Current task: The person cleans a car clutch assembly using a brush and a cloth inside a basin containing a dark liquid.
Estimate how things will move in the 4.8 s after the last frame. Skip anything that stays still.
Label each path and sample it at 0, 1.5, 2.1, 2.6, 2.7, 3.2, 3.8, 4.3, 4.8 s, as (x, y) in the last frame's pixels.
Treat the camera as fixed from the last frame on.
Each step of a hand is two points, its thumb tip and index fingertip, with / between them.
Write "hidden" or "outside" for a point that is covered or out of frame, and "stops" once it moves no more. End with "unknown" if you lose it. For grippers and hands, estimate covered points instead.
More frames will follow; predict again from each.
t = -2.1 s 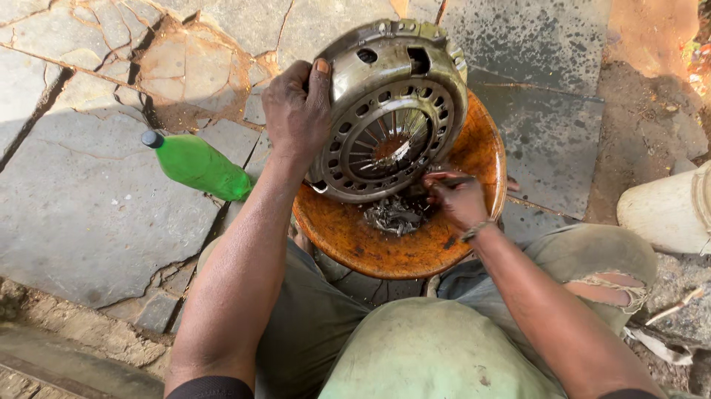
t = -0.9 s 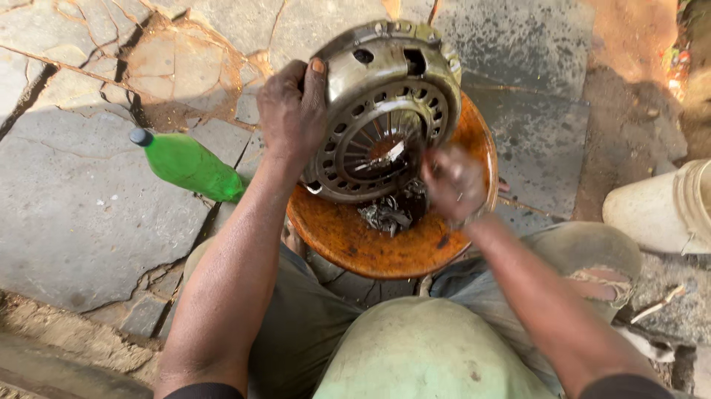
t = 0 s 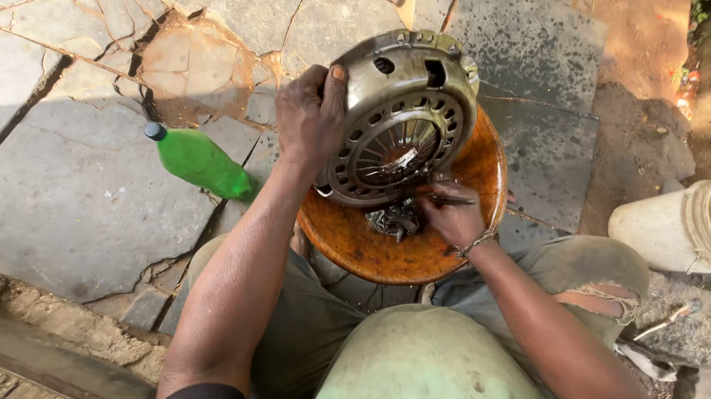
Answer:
metal clutch pressure plate: (393, 122) (399, 102) (411, 82) (408, 80) (409, 77) (403, 77) (388, 86) (376, 81) (383, 92)
small cleaning brush: (440, 197) (398, 219) (438, 175) (443, 203) (468, 187) (458, 175) (437, 177) (479, 159) (441, 182)
left hand: (336, 60)/(332, 95) (342, 61)/(337, 96) (353, 61)/(340, 92) (353, 60)/(343, 92) (353, 61)/(343, 92) (352, 62)/(343, 90) (342, 53)/(337, 84) (325, 48)/(332, 47) (333, 54)/(335, 65)
right hand: (421, 195)/(418, 188) (391, 189)/(385, 187) (435, 182)/(424, 166) (436, 174)/(417, 163) (451, 156)/(435, 145) (432, 181)/(435, 177) (430, 155)/(430, 154) (427, 163)/(434, 160) (411, 182)/(412, 174)

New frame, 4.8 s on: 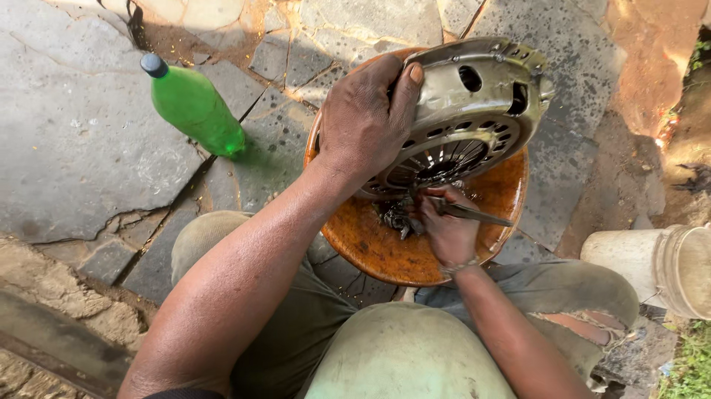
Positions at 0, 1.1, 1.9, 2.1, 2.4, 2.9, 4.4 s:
small cleaning brush: (460, 211) (417, 230) (459, 226) (465, 209) (437, 204) (478, 205) (477, 210)
left hand: (417, 65)/(407, 72) (422, 65)/(404, 95) (427, 67)/(409, 97) (427, 65)/(412, 90) (427, 59)/(403, 94) (411, 54)/(397, 87) (424, 55)/(403, 89)
right hand: (428, 202)/(432, 195) (414, 203)/(415, 197) (459, 195)/(446, 190) (467, 203)/(468, 196) (438, 204)/(440, 201) (466, 159)/(459, 155) (446, 203)/(444, 201)

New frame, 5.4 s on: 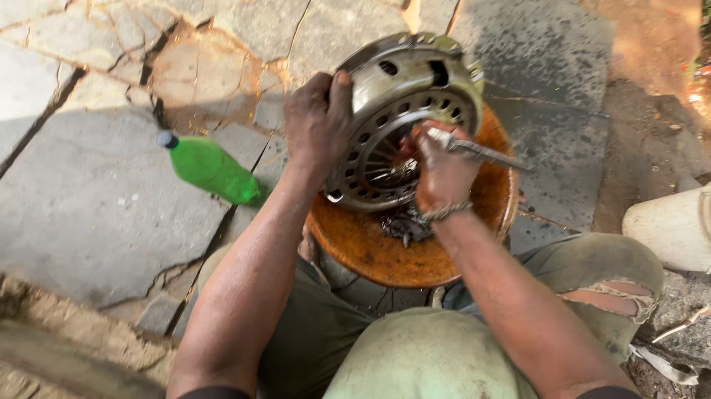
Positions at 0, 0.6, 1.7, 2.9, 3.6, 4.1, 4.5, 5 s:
metal clutch pressure plate: (400, 122) (403, 120) (400, 118) (403, 139) (402, 147) (409, 143) (414, 149) (415, 145)
small cleaning brush: (464, 146) (396, 180) (483, 161) (487, 158) (422, 221) (435, 158) (436, 170) (403, 188)
left hand: (342, 71)/(342, 102) (344, 69)/(339, 100) (343, 68)/(340, 99) (342, 85)/(339, 118) (343, 87)/(342, 115) (351, 89)/(346, 115) stops
right hand: (410, 130)/(418, 125) (383, 173)/(383, 172) (442, 144)/(442, 142) (468, 156)/(465, 157) (427, 217)/(426, 217) (407, 134)/(409, 128) (399, 143)/(399, 144) (383, 164)/(383, 159)

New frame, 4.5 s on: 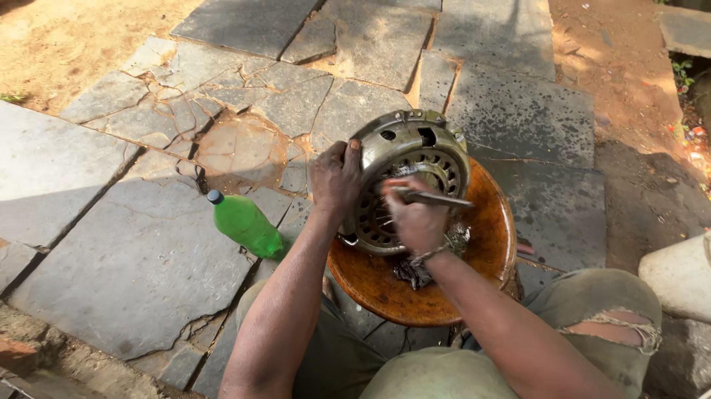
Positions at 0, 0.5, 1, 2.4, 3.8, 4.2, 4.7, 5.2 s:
metal clutch pressure plate: (404, 181) (405, 177) (402, 176) (393, 172) (393, 180) (392, 179) (392, 181) (390, 175)
small cleaning brush: (424, 197) (398, 213) (395, 235) (373, 218) (372, 271) (362, 252) (379, 261) (434, 243)
right hand: (393, 178)/(393, 178) (380, 194)/(381, 190) (372, 220)/(372, 216) (368, 222)/(366, 217) (379, 241)/(364, 238) (364, 226)/(359, 221) (368, 242)/(361, 237) (431, 247)/(434, 247)

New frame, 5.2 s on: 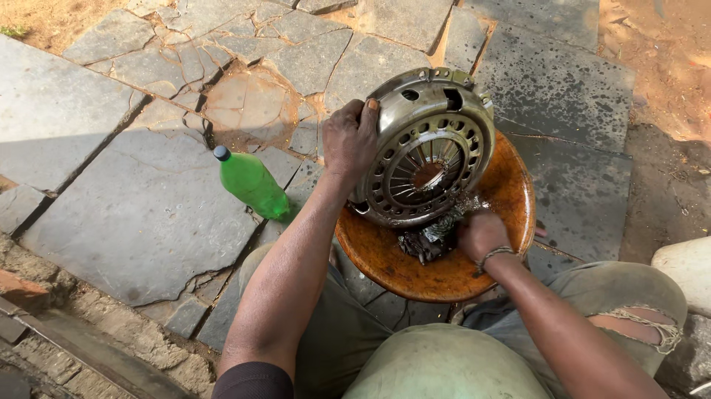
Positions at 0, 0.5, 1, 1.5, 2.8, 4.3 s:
metal clutch pressure plate: (421, 150) (424, 149) (426, 149) (425, 149) (432, 153) (434, 158)
small cleaning brush: (458, 225) (415, 246) (412, 249) (468, 228) (504, 200) (459, 230)
right hand: (455, 229)/(458, 230) (405, 219)/(398, 215) (418, 232)/(403, 222) (466, 235)/(461, 226) (472, 197)/(468, 195) (453, 228)/(456, 223)

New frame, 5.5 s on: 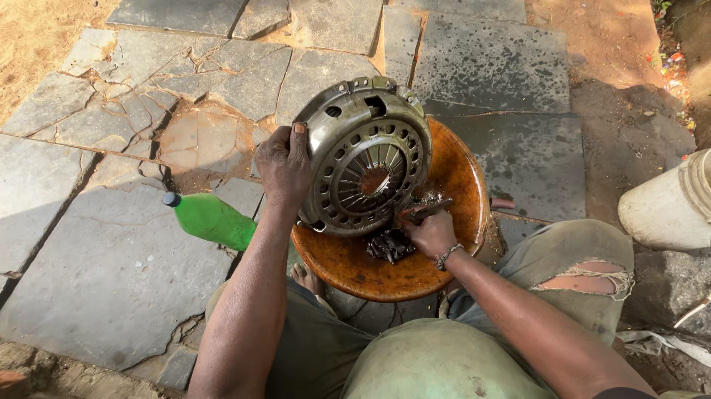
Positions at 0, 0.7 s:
small cleaning brush: (424, 211) (414, 180)
right hand: (407, 218)/(406, 212) (388, 194)/(386, 185)

